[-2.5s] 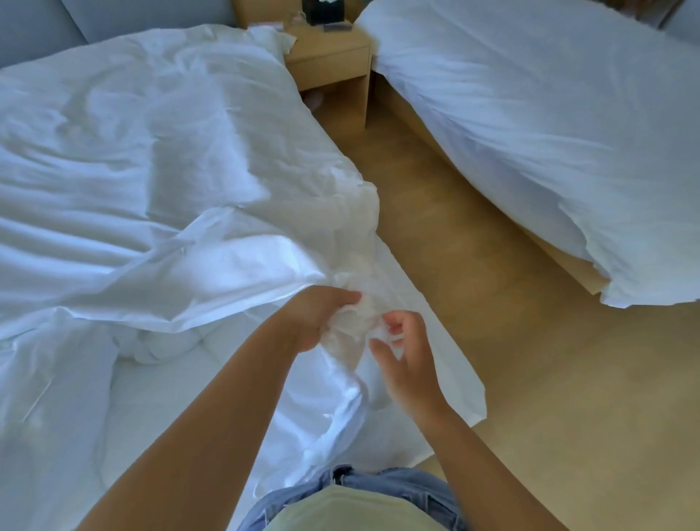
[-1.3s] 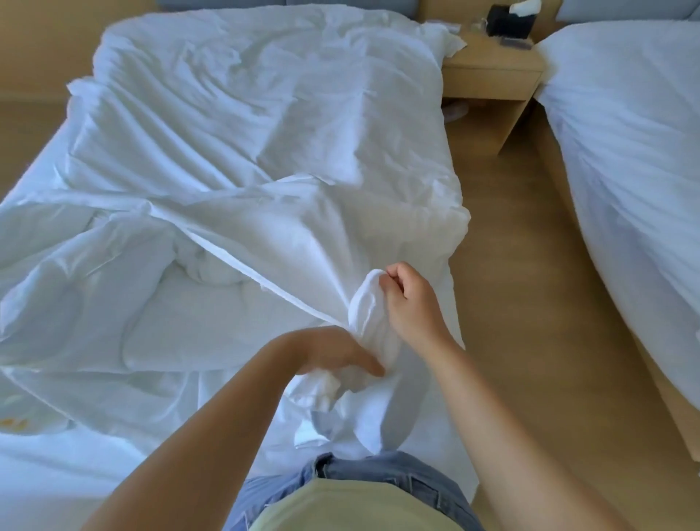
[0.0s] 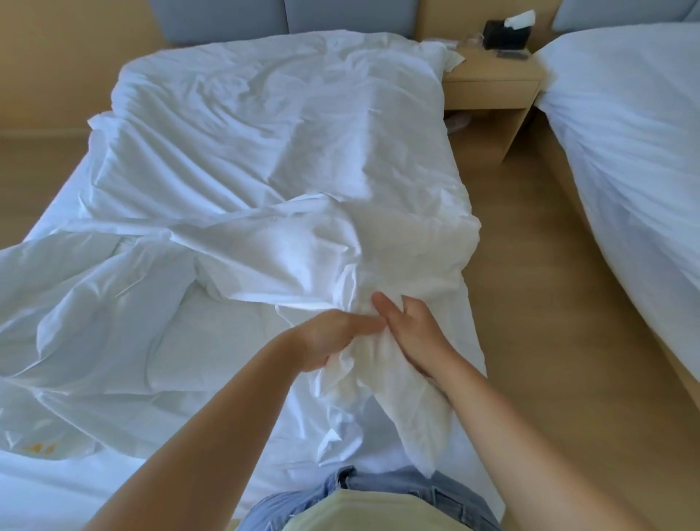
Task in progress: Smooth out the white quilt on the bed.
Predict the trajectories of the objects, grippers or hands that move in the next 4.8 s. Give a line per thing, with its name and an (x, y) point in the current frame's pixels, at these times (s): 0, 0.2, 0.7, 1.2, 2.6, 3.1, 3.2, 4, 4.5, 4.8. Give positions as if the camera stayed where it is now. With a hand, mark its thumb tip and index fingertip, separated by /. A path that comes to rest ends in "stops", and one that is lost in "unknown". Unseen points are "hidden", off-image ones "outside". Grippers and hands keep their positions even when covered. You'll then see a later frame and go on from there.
white quilt with duvet cover: (273, 214) (277, 218) (279, 215) (285, 215) (271, 219) (288, 216) (292, 217) (270, 234) (277, 236) (286, 228)
left hand: (386, 324)/(394, 328) (405, 383)/(409, 380) (403, 401)/(414, 396) (406, 364)/(413, 371) (332, 279)/(338, 245) (352, 295)/(369, 297) (337, 296)/(345, 296) (329, 294)/(317, 285) (375, 311)/(376, 310) (386, 331)/(399, 329)
right hand: (371, 293)/(361, 309) (376, 276)/(403, 301) (390, 292)/(419, 318) (410, 350)/(438, 329) (442, 279)/(437, 267) (404, 291)/(410, 281) (399, 301)/(403, 292) (360, 326)/(366, 321) (395, 315)/(401, 304) (375, 302)/(390, 306)

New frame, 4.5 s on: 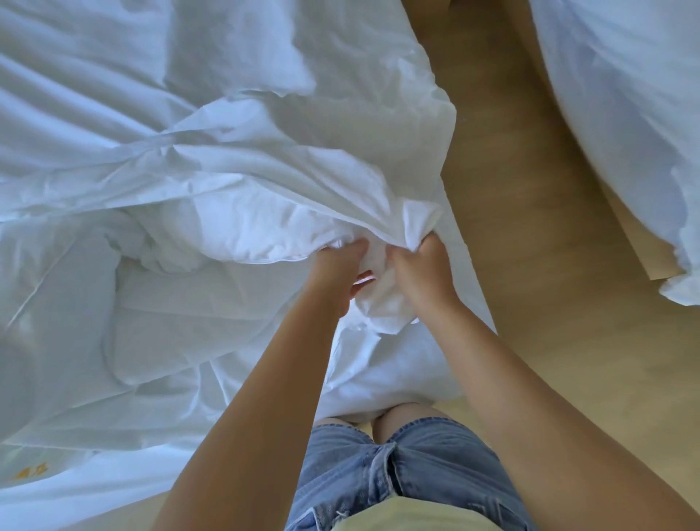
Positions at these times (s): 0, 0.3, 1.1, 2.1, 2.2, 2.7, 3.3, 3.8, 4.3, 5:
white quilt with duvet cover: (213, 175) (223, 162) (244, 151) (245, 139) (244, 137) (249, 123) (265, 104) (268, 115) (291, 85) (288, 74)
left hand: (368, 244)/(369, 243) (387, 266)/(403, 261) (374, 248)/(390, 248) (357, 214)/(369, 221) (372, 235)/(360, 226) (379, 194)/(384, 201) (369, 184)/(376, 192) (356, 222)/(358, 220) (384, 172)/(401, 167) (360, 178)/(379, 165)
right hand: (393, 244)/(395, 228) (372, 239)/(387, 236) (406, 264)/(398, 282) (373, 241)/(373, 233) (386, 234)/(382, 220) (395, 218)/(370, 225) (384, 206)/(376, 215) (381, 227)/(375, 219) (406, 210)/(389, 212) (386, 208)/(372, 195)

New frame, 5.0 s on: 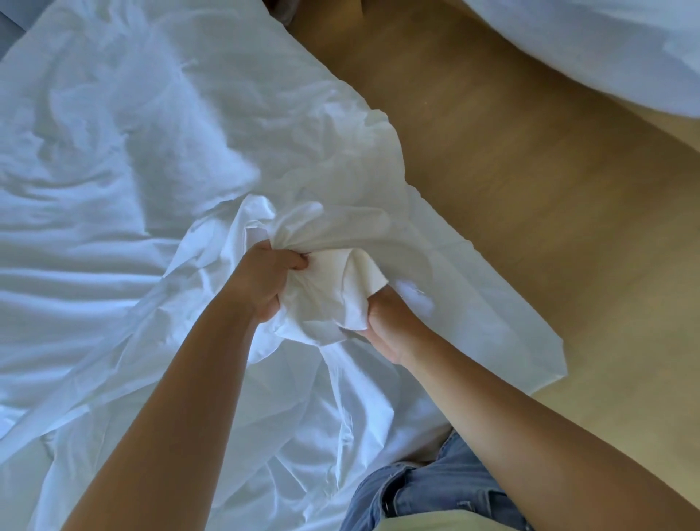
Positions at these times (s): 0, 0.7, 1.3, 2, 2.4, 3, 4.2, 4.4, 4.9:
white quilt with duvet cover: (197, 224) (184, 229) (198, 223) (189, 240) (176, 252) (206, 343) (463, 327) (461, 311) (448, 308)
left hand: (305, 267)/(314, 249) (320, 282)/(313, 270) (313, 248)/(316, 245) (318, 255)/(322, 256) (311, 263)/(302, 261) (360, 336)/(329, 342) (558, 343)/(521, 346) (531, 329)/(526, 340) (523, 338)/(503, 302)
right hand: (344, 278)/(322, 277) (361, 248)/(346, 246) (337, 310)/(337, 310) (337, 270)/(329, 268) (342, 270)/(332, 271) (490, 446)/(476, 412) (671, 375)/(665, 366) (640, 325)/(647, 326) (644, 358)/(662, 349)

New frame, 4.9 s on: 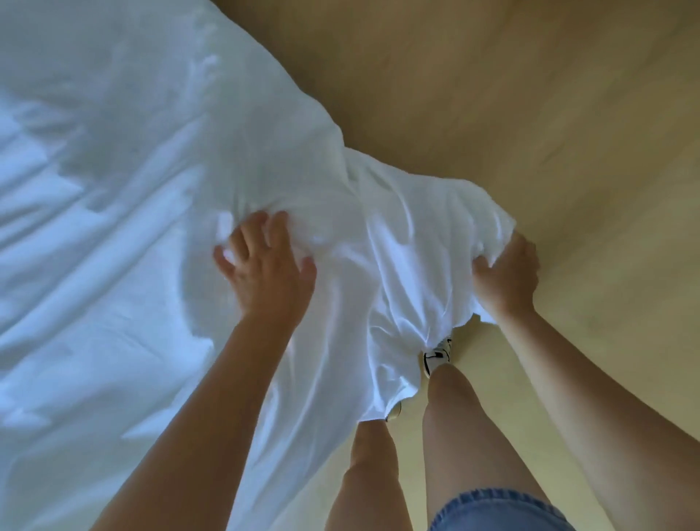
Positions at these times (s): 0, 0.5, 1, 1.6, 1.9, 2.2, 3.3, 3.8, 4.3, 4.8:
white quilt with duvet cover: (197, 241) (138, 266) (121, 327) (63, 319) (107, 269) (119, 268) (262, 215) (277, 226) (271, 211) (302, 212)
left hand: (305, 261)/(275, 219) (284, 301)/(253, 280) (224, 330)/(215, 351) (157, 274)/(152, 298) (0, 240)/(32, 231) (260, 212)/(210, 175) (281, 232)/(266, 233) (371, 247)/(359, 251) (322, 178)/(292, 168) (384, 144)/(381, 154)
right hand: (480, 255)/(507, 239) (310, 263)/(318, 244) (261, 349)/(284, 304) (123, 327)/(130, 323) (295, 273)/(300, 244) (288, 284)/(285, 282) (347, 341)/(354, 338) (444, 248)/(451, 237) (440, 209)/(446, 220) (437, 194)/(435, 200)

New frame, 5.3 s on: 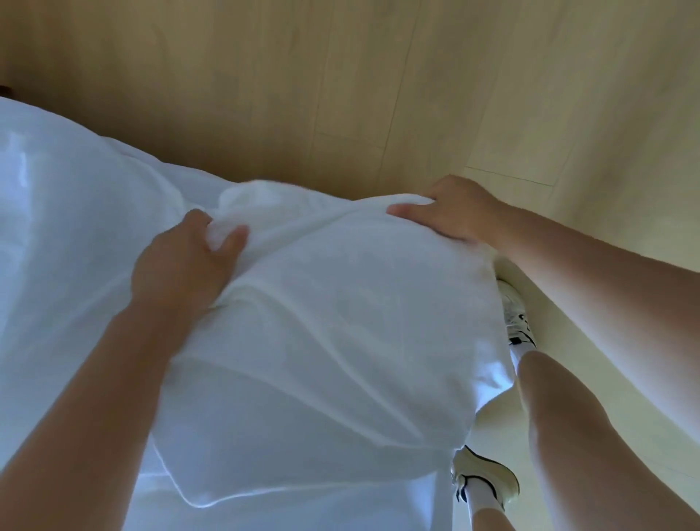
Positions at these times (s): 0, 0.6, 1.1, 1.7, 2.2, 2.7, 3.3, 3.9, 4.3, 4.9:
white quilt with duvet cover: (219, 328) (146, 494) outside outside outside outside outside outside outside outside
left hand: (243, 222)/(208, 229) (313, 517)/(282, 419) outside outside outside outside outside outside outside outside
right hand: (386, 206)/(434, 219) (504, 413)/(515, 432) outside outside outside outside outside outside outside outside

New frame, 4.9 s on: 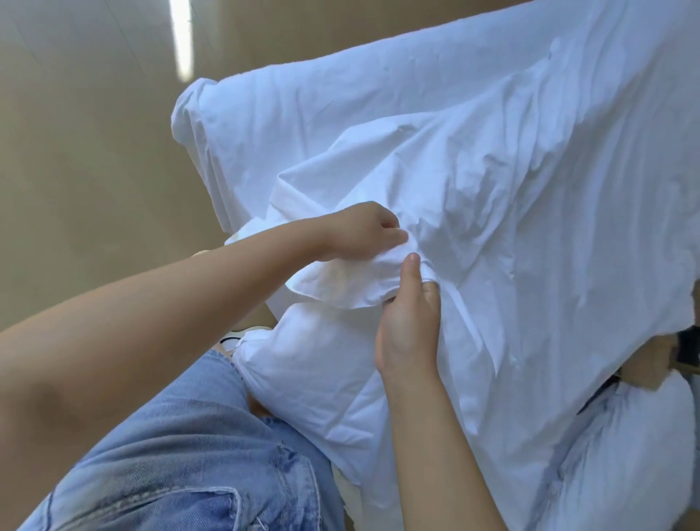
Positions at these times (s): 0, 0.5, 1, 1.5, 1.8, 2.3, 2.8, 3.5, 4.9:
white quilt with duvet cover: (514, 241) (520, 258) (607, 308) (664, 393) (646, 390) outside outside (694, 466) (649, 407)
left hand: (407, 232)/(385, 249) (434, 198)/(424, 216) (551, 266)/(525, 273) (618, 328)/(599, 334) (526, 336)/(506, 345) (689, 329)/(657, 328) (643, 345)/(611, 357) (648, 352)/(617, 333) (474, 330)/(465, 316)
right hand: (404, 252)/(380, 246) (364, 238)/(346, 240) (392, 319)/(389, 299) (460, 399)/(446, 368) (524, 366)/(542, 357) (495, 387)/(469, 352) (634, 433)/(576, 387) (492, 397)/(499, 392) (461, 312)/(464, 292)

